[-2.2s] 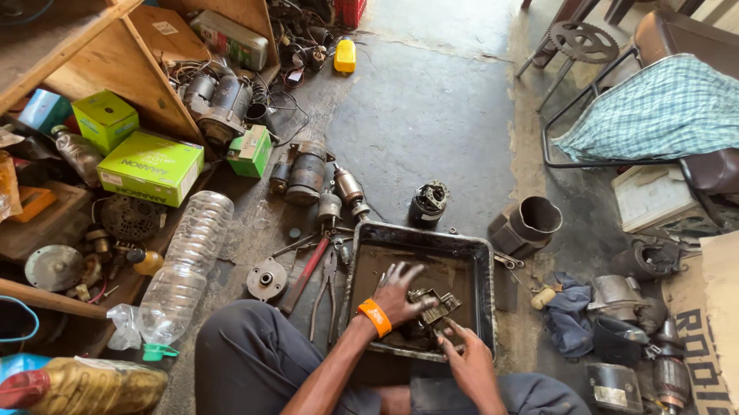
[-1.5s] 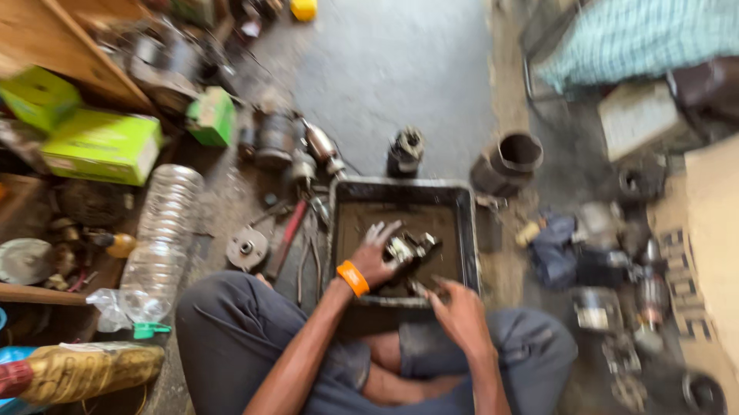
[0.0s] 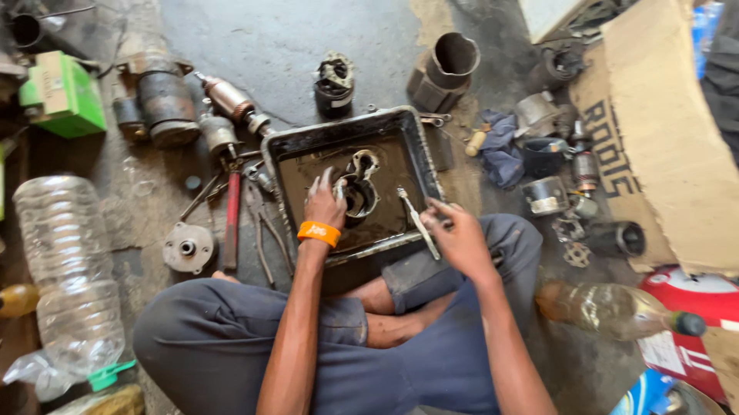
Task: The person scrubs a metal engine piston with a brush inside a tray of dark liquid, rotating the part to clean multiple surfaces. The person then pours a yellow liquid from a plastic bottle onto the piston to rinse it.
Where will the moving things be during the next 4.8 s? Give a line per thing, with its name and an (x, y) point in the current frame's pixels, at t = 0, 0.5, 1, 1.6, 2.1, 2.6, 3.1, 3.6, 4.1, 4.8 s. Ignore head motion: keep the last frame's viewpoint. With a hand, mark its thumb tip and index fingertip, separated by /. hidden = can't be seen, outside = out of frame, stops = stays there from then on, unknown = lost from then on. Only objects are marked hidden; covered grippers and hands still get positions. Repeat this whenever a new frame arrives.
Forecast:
metal engine part (piston-like housing): (357, 190) (372, 182) (353, 175) (318, 196) (332, 199) (331, 187) (334, 184) (330, 188) (329, 192) (328, 194)
blue-capped plastic bottle of yellow liquid: (610, 310) (610, 310) (610, 310) (610, 310) (608, 287) (567, 184) (505, 98) (498, 111) (496, 118) (465, 131)
left hand: (341, 182)/(329, 167) (386, 206)/(369, 175) (370, 190)/(343, 175) (331, 201)/(287, 186) (341, 202)/(313, 198) (360, 207)/(344, 175) (337, 180)/(320, 171) (367, 208)/(339, 173) (351, 212)/(332, 176) (360, 211)/(330, 170)
right hand: (426, 223)/(428, 210) (618, 293)/(544, 266) (625, 351)/(585, 343) (604, 316)/(555, 291) (596, 302)/(564, 282) (585, 206)/(551, 180) (529, 114)/(500, 107) (520, 126)/(492, 120) (482, 142)/(497, 114) (452, 149)/(497, 115)

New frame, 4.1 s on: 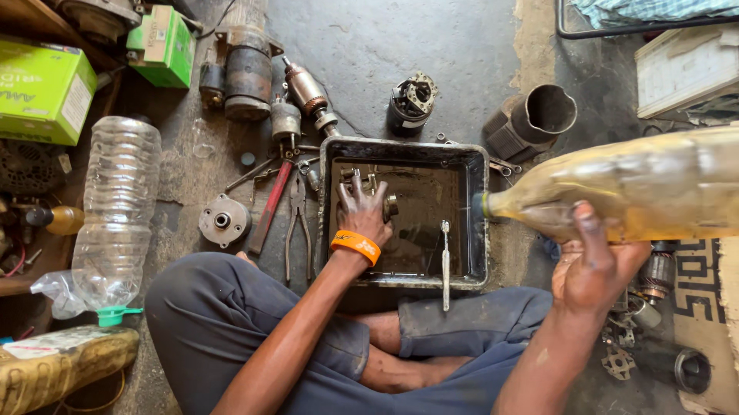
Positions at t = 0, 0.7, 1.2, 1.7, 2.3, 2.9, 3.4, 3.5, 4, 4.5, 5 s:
metal engine part (piston-like housing): (372, 198) (369, 200) (369, 197) (387, 199) (398, 202) (397, 201) (400, 213) (401, 212) (402, 219) (422, 234) (424, 230)
blue-capped plastic bottle of yellow liquid: (629, 188) (566, 188) (580, 176) (601, 184) (569, 211) (566, 198) (556, 203) (555, 203) (544, 197) (568, 173) (560, 157)
left hand: (387, 228)/(381, 182) (397, 230)/(380, 175) (374, 224)/(373, 174) (402, 217)/(377, 171) (407, 206)/(392, 183) (400, 198)/(397, 186) (412, 211)/(406, 196) (414, 211)/(407, 196) (402, 200)/(405, 201) (416, 224)/(414, 214) (430, 266)/(416, 206)
right hand: (581, 209)/(614, 180) (535, 203)/(612, 181) (554, 191)/(543, 168) (589, 203)/(588, 173) (515, 219)/(559, 196) (531, 211)/(591, 192) (524, 217)/(586, 200) (520, 217)/(583, 201) (516, 212)/(574, 194) (533, 198)/(579, 177) (558, 186)/(546, 169)

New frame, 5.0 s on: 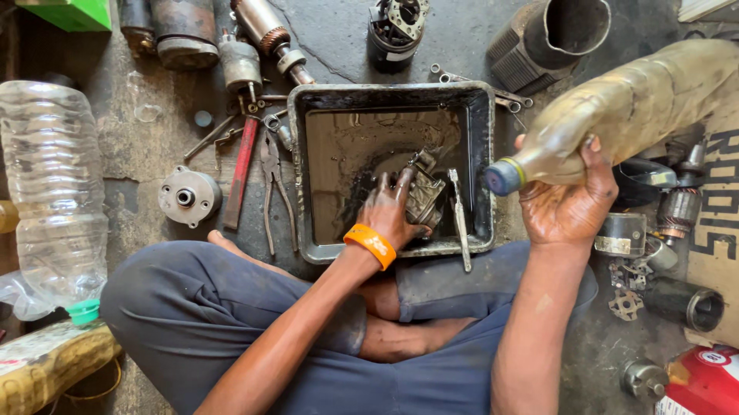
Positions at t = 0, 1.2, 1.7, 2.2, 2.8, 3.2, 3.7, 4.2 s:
metal engine part (piston-like housing): (420, 191) (386, 141) (394, 155) (396, 162) (401, 157) (403, 155) (408, 157) (402, 157)
blue-capped plastic bottle of yellow liquid: (624, 113) (651, 137) (631, 181) (627, 200) (630, 190) (636, 186) (626, 147) (634, 159)
left hand: (428, 233)/(410, 164) (395, 165)/(361, 127) (378, 146)/(372, 147) (379, 144)/(392, 152) (395, 156)/(386, 148) (402, 169)/(381, 146) (416, 188)/(386, 141) (399, 191)/(381, 129)
right hand: (597, 142)/(579, 117) (644, 160)/(630, 126) (580, 184)/(689, 153) (593, 209)/(679, 175) (600, 208)/(684, 183) (616, 202)/(705, 178) (614, 159)/(656, 124) (630, 175)/(661, 139)

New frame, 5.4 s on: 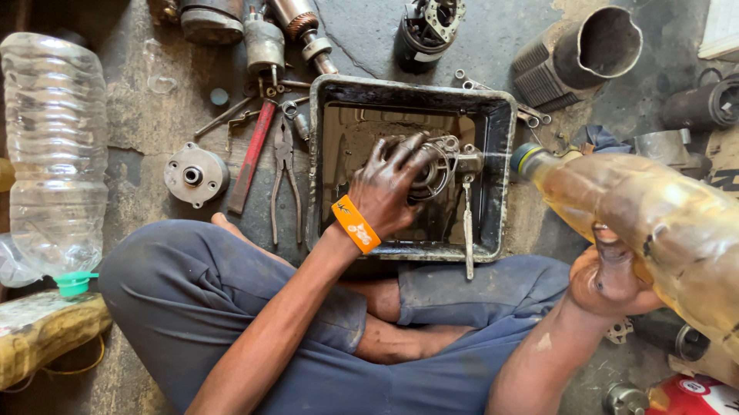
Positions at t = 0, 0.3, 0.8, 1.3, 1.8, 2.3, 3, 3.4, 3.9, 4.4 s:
metal engine part (piston-like housing): (434, 168) (433, 162) (432, 158) (430, 158) (408, 139) (410, 145) (409, 151) (405, 142) (409, 133) (400, 125)
blue-capped plastic bottle of yellow liquid: (652, 225) (655, 228) (657, 223) (666, 188) (656, 194) (654, 232) (664, 225) (656, 237) (648, 245) (646, 252)
left hand: (416, 200)/(436, 147) (402, 194)/(446, 156) (399, 194)/(451, 158) (420, 172)/(404, 145) (374, 137)/(402, 132) (378, 134)/(416, 140) (369, 138)/(418, 171) (364, 136)/(417, 161) (368, 132)/(420, 152) (370, 129)/(419, 139)
right hand: (611, 229)/(720, 222) (612, 228)/(722, 222) (617, 228)/(723, 213) (667, 204)/(711, 177) (664, 214)/(698, 179) (619, 235)/(715, 218) (644, 231)/(715, 204) (637, 244)/(727, 229) (622, 260)/(735, 260) (628, 262)/(719, 259)

